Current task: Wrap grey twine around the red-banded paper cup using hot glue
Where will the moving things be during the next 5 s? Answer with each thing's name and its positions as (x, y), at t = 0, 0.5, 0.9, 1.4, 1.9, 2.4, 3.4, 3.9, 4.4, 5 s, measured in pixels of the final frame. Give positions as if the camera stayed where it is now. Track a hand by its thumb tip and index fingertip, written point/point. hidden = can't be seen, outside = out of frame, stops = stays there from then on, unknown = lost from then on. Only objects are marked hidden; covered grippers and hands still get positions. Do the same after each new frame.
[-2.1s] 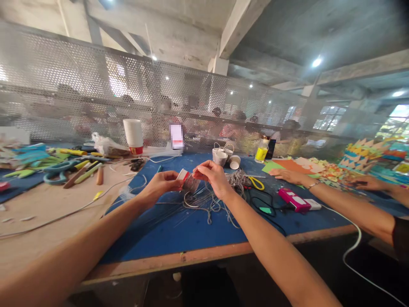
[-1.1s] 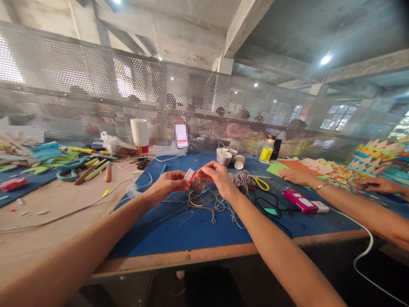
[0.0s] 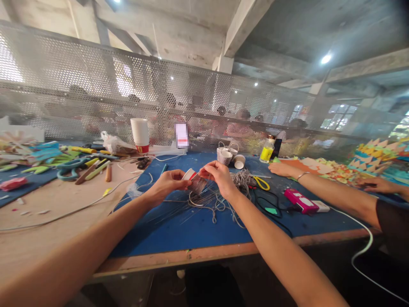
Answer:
left hand: (193, 182)/(190, 182) (194, 183)/(191, 183) (194, 185)/(193, 184) (194, 186)/(194, 184) (195, 187)/(194, 185) (196, 188)/(195, 186) (192, 179)/(193, 180) (189, 175)/(192, 177) stops
right hand: (205, 166)/(207, 168) (206, 166)/(208, 167) (206, 168)/(208, 169) (206, 171)/(206, 172) (204, 172)/(205, 174) (203, 177)/(203, 179) (205, 166)/(200, 171) (200, 172)/(199, 168) (196, 177)/(197, 169) (197, 177)/(196, 171)

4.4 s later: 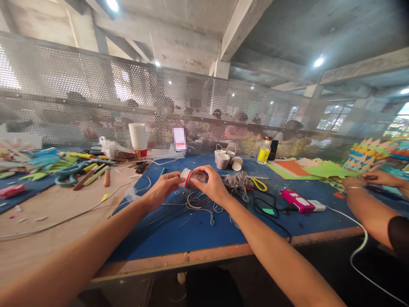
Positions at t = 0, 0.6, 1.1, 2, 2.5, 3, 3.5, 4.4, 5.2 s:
red-banded paper cup wrapped in twine: (193, 179) (191, 181) (189, 180) (188, 180) (189, 180) (188, 180) (189, 180) (191, 180) (181, 174)
left hand: (186, 179)/(189, 181) (186, 178)/(188, 180) (189, 183)/(192, 181) (188, 184)/(191, 181) (188, 184)/(190, 178) (187, 182)/(189, 177) (188, 182)/(190, 178) (191, 184)/(194, 177) (186, 177)/(186, 173)
right hand: (194, 180)/(195, 172) (194, 180)/(194, 174) (193, 180)/(193, 174) (193, 180)/(193, 174) (197, 177)/(195, 173) (203, 179)/(197, 174) (202, 179)/(198, 176) (202, 177)/(199, 173) (196, 179)/(193, 177)

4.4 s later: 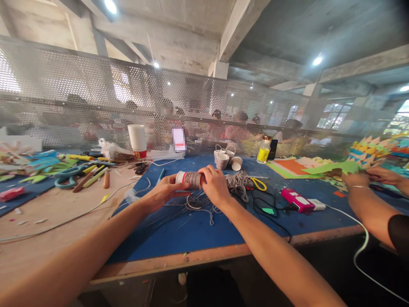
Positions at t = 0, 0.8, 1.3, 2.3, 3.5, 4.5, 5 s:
red-banded paper cup wrapped in twine: (190, 181) (181, 175) stops
blue hot glue gun: hidden hidden hidden (212, 177) (218, 158) (200, 176) (200, 178)
left hand: (190, 185)/(193, 178) (185, 178)/(185, 174) stops
right hand: (202, 177)/(198, 173) (196, 179)/(192, 178) (193, 182)/(194, 184) (213, 181)/(220, 181) (214, 166)/(212, 164) (197, 183)/(201, 182) (196, 185)/(200, 183)

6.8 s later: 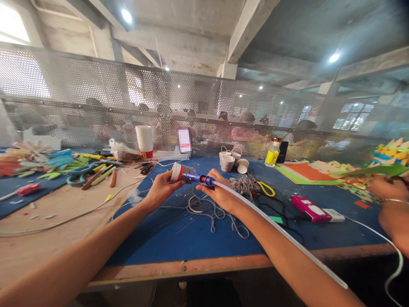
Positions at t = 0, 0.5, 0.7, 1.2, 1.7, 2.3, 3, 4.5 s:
blue hot glue gun: (203, 180) (204, 179) (204, 179) (206, 178) (206, 177) (206, 177) (207, 177) (221, 174)
right hand: (198, 187)/(206, 186) (199, 186)/(208, 185) (200, 185)/(208, 185) (201, 184)/(209, 184) (201, 184)/(208, 183) (201, 183)/(209, 182) (201, 184)/(208, 183) (215, 176)/(218, 181)

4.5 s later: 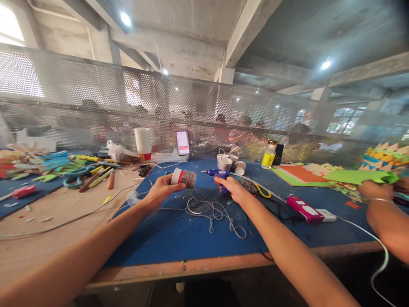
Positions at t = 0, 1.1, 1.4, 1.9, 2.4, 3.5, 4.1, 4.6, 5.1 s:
red-banded paper cup wrapped in twine: (184, 178) (187, 179) (190, 181) (196, 188) (199, 192) stops
left hand: (187, 185)/(189, 179) (188, 186)/(191, 180) (188, 183)/(195, 179) (189, 182)/(198, 183) (192, 185)/(200, 188) (192, 186)/(199, 190) stops
right hand: (213, 177)/(216, 183) (194, 192)/(197, 188) (201, 182)/(203, 184) (206, 176)/(205, 178) (207, 175)/(206, 178) (207, 177)/(206, 180) (206, 179)/(206, 182) stops

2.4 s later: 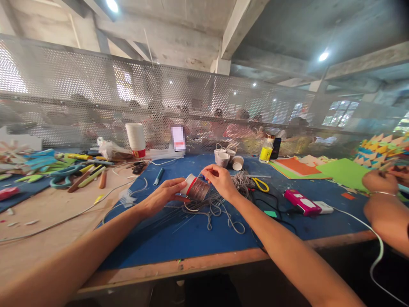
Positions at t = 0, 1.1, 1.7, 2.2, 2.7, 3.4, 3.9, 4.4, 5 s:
red-banded paper cup wrapped in twine: (196, 188) (197, 187) (198, 188) (198, 188) (198, 189) (198, 191) (197, 191) (195, 182) (191, 176)
left hand: (188, 182)/(197, 184) (188, 183)/(196, 187) (189, 184)/(196, 188) (189, 184)/(197, 189) (190, 185)/(197, 189) (189, 186)/(198, 189) (189, 186)/(198, 189) (186, 180)/(194, 181) (181, 178)/(188, 175)
right hand: (203, 171)/(203, 174) (204, 173)/(203, 176) (203, 175)/(203, 178) (203, 176)/(203, 179) (202, 178)/(203, 181) (202, 179)/(202, 182) (202, 179)/(202, 183) (204, 171)/(202, 174) (196, 185)/(199, 169)

